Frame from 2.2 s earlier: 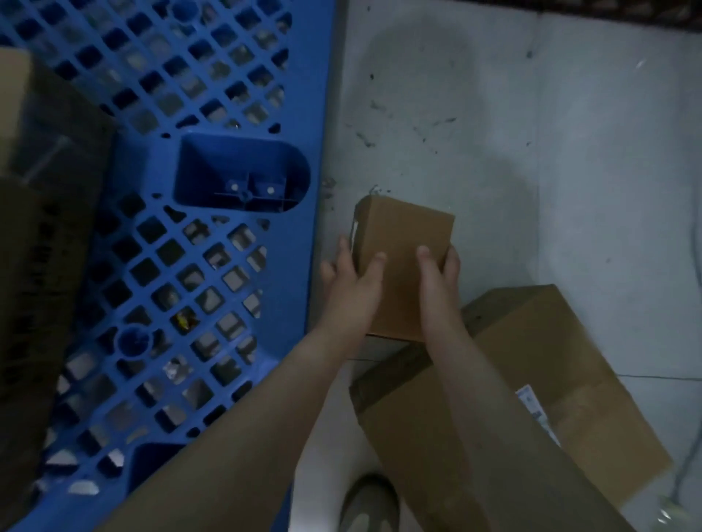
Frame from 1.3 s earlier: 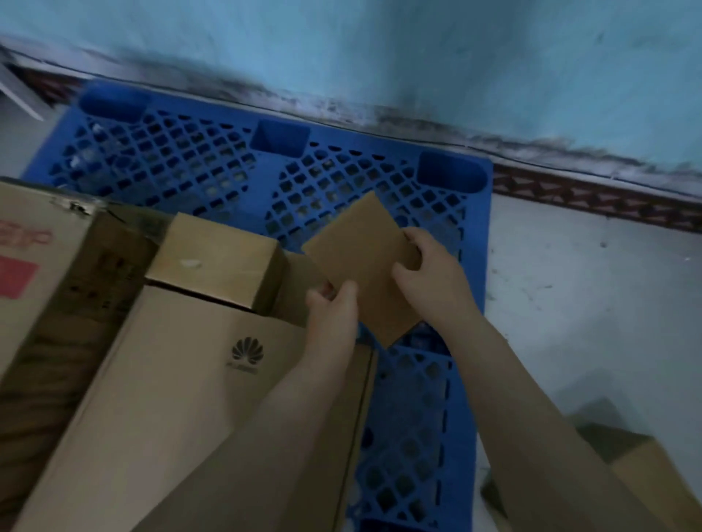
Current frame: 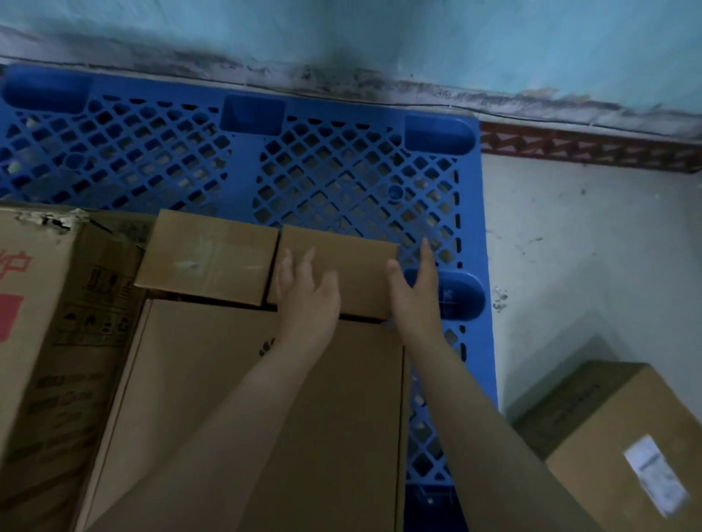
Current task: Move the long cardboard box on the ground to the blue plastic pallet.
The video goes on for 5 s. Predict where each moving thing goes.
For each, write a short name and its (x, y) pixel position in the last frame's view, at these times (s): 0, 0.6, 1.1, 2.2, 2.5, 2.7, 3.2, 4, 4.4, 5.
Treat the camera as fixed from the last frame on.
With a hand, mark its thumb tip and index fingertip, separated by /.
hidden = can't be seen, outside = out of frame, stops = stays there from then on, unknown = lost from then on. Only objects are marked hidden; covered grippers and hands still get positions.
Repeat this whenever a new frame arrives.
CHANDO cardboard box with white shipping label: (620, 450) (620, 450) (620, 450) outside outside outside (332, 486) (244, 440) (278, 433) (278, 433)
left hand: (325, 265)/(311, 242) outside outside/(699, 453) outside/(679, 383) outside outside outside (65, 457)/outside (68, 451)/(34, 350) outside
right hand: (394, 256)/(426, 233) outside outside outside outside outside (605, 503)/(633, 367) (334, 434)/(400, 383) (436, 416)/(464, 354) outside

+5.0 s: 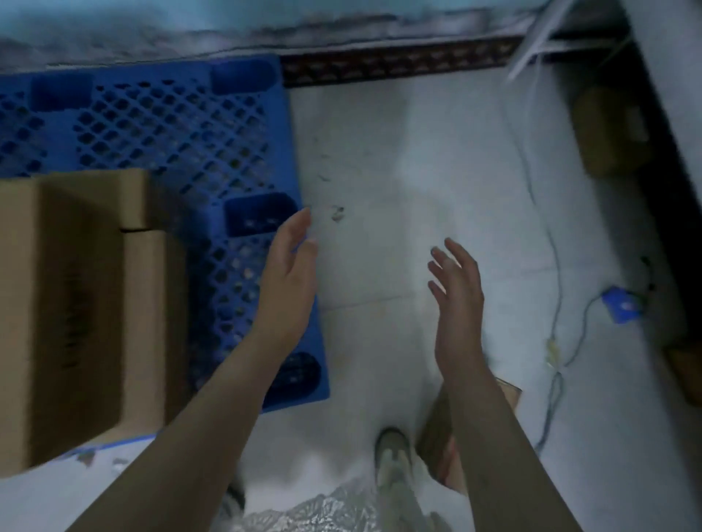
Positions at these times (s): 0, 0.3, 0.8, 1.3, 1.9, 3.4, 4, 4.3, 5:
long cardboard box with red stripes: (450, 433) (450, 433) (450, 433) (539, 394) hidden hidden hidden outside outside
left hand: (310, 237)/(310, 210) (516, 307)/(515, 292) (490, 386)/(479, 367) (544, 371)/(508, 343) unknown
right hand: (445, 260)/(443, 239) (635, 346)/(633, 332) (555, 431)/(540, 416) (581, 385)/(557, 366) unknown

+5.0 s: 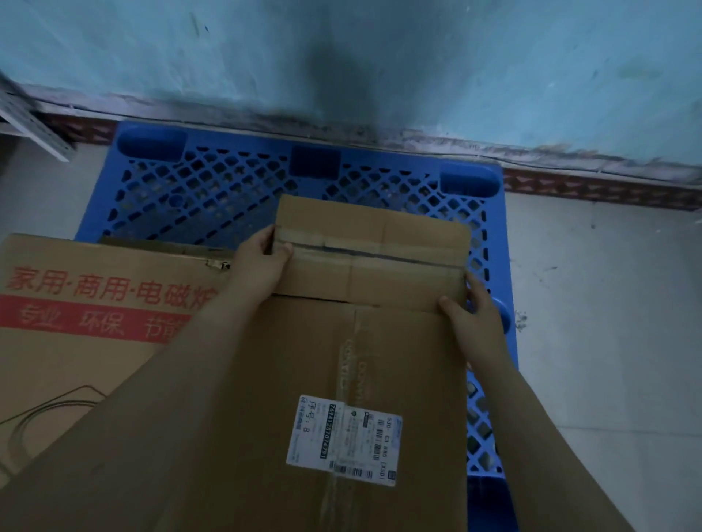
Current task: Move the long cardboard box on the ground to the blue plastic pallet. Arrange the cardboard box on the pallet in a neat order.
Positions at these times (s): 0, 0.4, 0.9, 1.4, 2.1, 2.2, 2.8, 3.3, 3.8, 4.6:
long cardboard box with red stripes: (371, 255) (356, 280) (343, 288) (340, 298) (318, 454) (318, 454) hidden hidden hidden hidden
flat Huawei cardboard box: (451, 433) (451, 433) (451, 433) (451, 433) (451, 433) (451, 433) (451, 433) (372, 432) (356, 453) (356, 457)
left hand: (287, 236)/(278, 221) (273, 266)/(264, 250) (255, 282)/(249, 268) (244, 282)/(249, 268) outside outside outside outside outside outside
right hand: (443, 293)/(469, 269) (431, 313)/(454, 283) (428, 310)/(445, 284) (445, 308)/(463, 283) outside outside outside outside outside outside

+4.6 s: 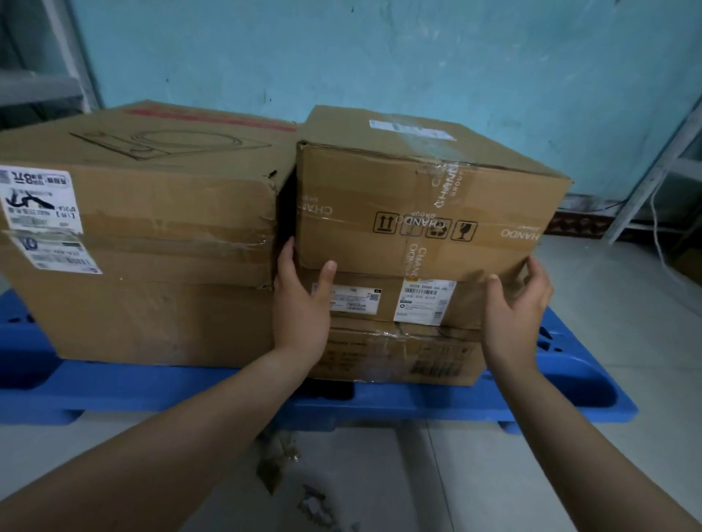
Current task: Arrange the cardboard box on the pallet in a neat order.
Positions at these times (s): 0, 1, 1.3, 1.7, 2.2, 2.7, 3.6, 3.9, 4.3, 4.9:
large induction cooker box with red print: (143, 197) (143, 197) (143, 197) (143, 197) (143, 197) (143, 197) (143, 197) (187, 207) (181, 205) (142, 202)
left hand: (333, 260)/(295, 232) (332, 259)/(292, 239) (330, 280)/(290, 245) (326, 292)/(282, 253) (305, 293)/(279, 249) (313, 293)/(280, 252) (92, 263)/(85, 236) outside outside outside
right hand: (492, 272)/(532, 253) (489, 287)/(541, 278) (494, 293)/(541, 279) (488, 309)/(542, 285) (485, 294)/(535, 262) (483, 298)/(520, 266) (239, 311)/(242, 243) (217, 317)/(229, 247) (227, 317)/(244, 247) (258, 332)/(266, 259)

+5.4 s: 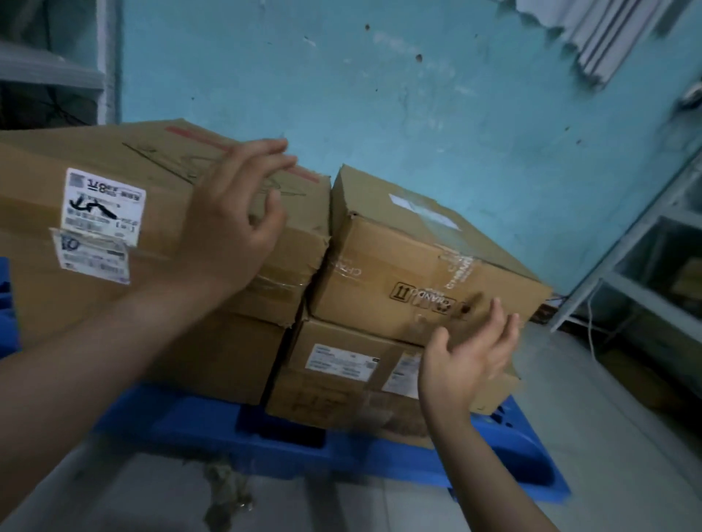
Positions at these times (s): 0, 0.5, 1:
left hand: (270, 186)/(285, 155) (390, 225)/(369, 203) (385, 232)/(369, 208)
right hand: (448, 333)/(497, 301) (515, 328)/(550, 331) (487, 325)/(526, 326)

